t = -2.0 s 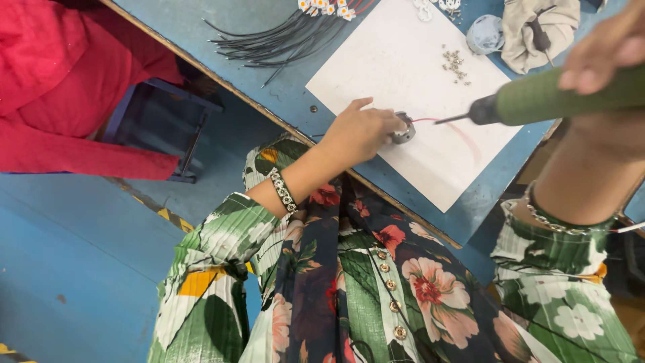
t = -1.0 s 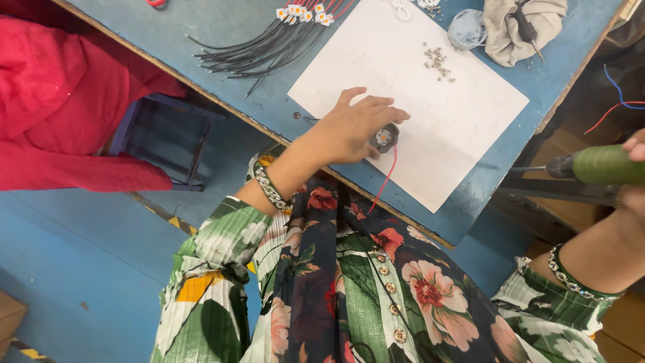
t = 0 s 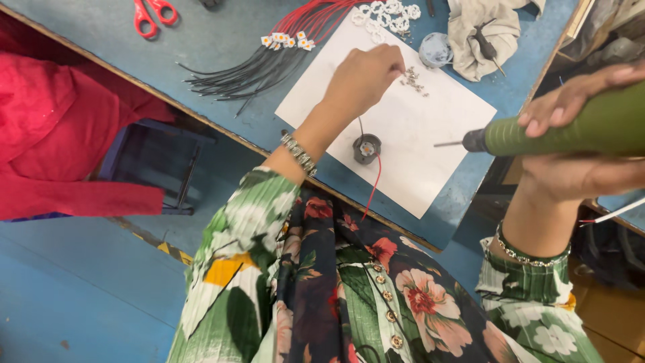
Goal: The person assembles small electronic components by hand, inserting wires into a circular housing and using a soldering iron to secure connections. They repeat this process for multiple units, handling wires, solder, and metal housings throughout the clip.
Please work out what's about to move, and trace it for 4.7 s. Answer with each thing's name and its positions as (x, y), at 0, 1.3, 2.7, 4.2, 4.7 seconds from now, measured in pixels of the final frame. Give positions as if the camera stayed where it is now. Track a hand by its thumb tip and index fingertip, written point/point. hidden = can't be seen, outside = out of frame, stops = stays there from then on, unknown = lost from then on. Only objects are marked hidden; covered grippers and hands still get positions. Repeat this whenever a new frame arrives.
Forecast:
green electric screwdriver: (564, 129) (518, 98) (495, 120) (498, 102) (515, 146)
round gray LED housing with red and black wires: (367, 149) (367, 149) (368, 147) (367, 148) (377, 160)
tiny metal screw: (404, 73) (384, 126) hidden hidden hidden
left hand: (395, 75)/(395, 72) (377, 127)/(387, 118) (360, 155)/(364, 151) (365, 166)/(367, 136) (389, 178)/(377, 140)
right hand: outside/(603, 87) outside/(609, 73) (600, 169)/(512, 80) (613, 124)/(525, 55) outside/(563, 133)

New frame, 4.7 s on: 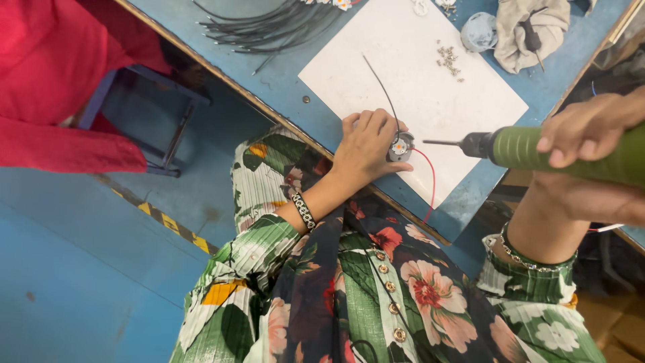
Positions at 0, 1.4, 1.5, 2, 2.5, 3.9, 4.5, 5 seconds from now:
green electric screwdriver: (554, 149) (512, 168) (519, 165) (575, 131) (591, 121) (611, 108) (594, 106) outside
round gray LED housing with red and black wires: (400, 147) (406, 151) (405, 148) (408, 153) (423, 171) (442, 195) (426, 188) (393, 147)
left hand: (406, 169)/(403, 128) (415, 168)/(405, 132) (415, 168)/(404, 130) (409, 171)/(419, 141) (426, 197)/(427, 152) (432, 224)/(439, 182) (429, 219)/(420, 165) (379, 173)/(394, 128)
right hand: outside/(607, 141) (632, 238)/(569, 136) (638, 224)/(571, 127) outside/(631, 123) outside/(611, 93) (617, 146)/(579, 84) (612, 141)/(574, 80) (533, 132)/(559, 122)

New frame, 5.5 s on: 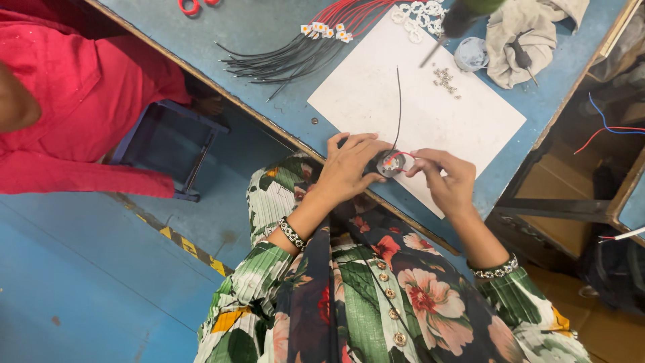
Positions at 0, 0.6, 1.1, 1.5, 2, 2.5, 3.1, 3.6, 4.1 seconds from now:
right hand: (416, 161)/(413, 156) (435, 149)/(438, 143) (414, 157)/(420, 155) (422, 162)/(426, 159) (418, 162)/(424, 159) (415, 160)/(419, 157) (412, 160)/(415, 157) stops

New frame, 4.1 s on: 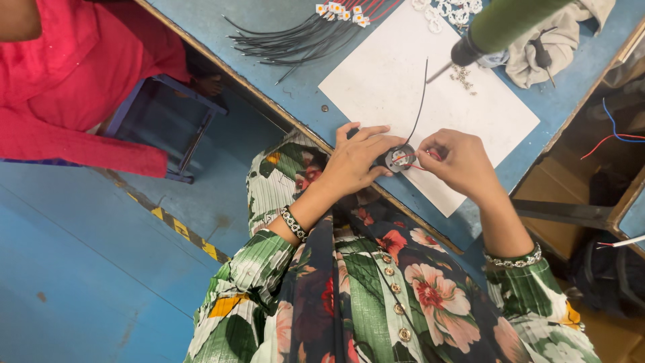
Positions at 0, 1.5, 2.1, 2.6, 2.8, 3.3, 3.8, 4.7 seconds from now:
left hand: (391, 175)/(403, 141) (391, 180)/(376, 168) (390, 181)/(375, 168) (404, 181)/(398, 146) (404, 178)/(398, 144) (390, 175)/(375, 163) (369, 160)/(369, 155) (338, 204)/(332, 201)
right hand: (420, 157)/(423, 154) (416, 153)/(427, 133) (426, 140)/(425, 141) (426, 149)/(424, 148) (413, 159)/(412, 155) (404, 147)/(405, 153) (387, 167)/(404, 133) (382, 168)/(396, 155)

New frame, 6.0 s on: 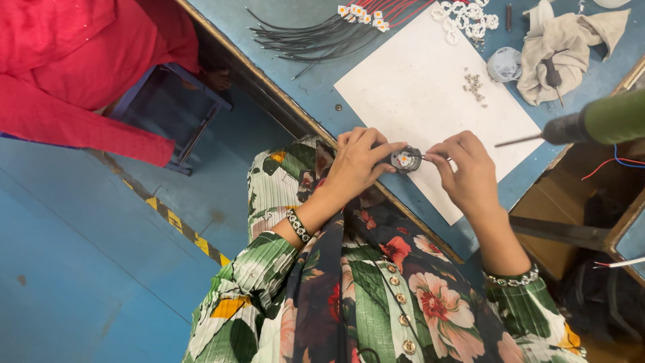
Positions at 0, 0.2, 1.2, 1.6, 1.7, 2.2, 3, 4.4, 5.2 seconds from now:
round gray LED housing with red and black wires: (405, 159) (405, 160) (402, 161) (405, 158) (405, 158) (406, 159) (381, 143) (373, 143) (384, 163)
left hand: (391, 171)/(403, 144) (392, 171)/(403, 143) (389, 171)/(401, 145) (390, 174)/(391, 143) (385, 170)/(384, 150) (354, 168)/(352, 157) (367, 149)/(374, 141) (295, 165)/(298, 164) (373, 161)/(373, 143)
right hand: (430, 155)/(433, 151) (428, 155)/(428, 150) (407, 156)/(413, 153) (399, 173)/(423, 138) (393, 183)/(426, 136) (393, 167)/(414, 139) (363, 157)/(376, 106) (364, 157)/(372, 127) (376, 172)/(379, 148)

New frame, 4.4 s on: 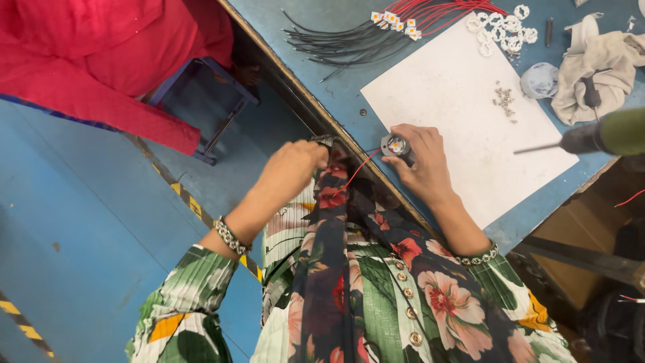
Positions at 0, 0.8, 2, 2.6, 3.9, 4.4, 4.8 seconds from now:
round gray LED housing with red and black wires: (395, 146) (405, 166) (418, 173) (418, 187) (411, 186) (404, 190) (405, 193)
left hand: (317, 162)/(320, 162) (393, 163)/(395, 146) (403, 175)/(408, 160) (402, 185)/(408, 172) (386, 174)/(389, 146) (327, 143)/(349, 143) (401, 214)/(396, 174)
right hand: (384, 160)/(395, 130) (395, 174)/(401, 150) (418, 175)/(415, 154) (417, 183)/(420, 176) (407, 185)/(407, 168) (404, 187)/(395, 171) (402, 192)/(395, 168)

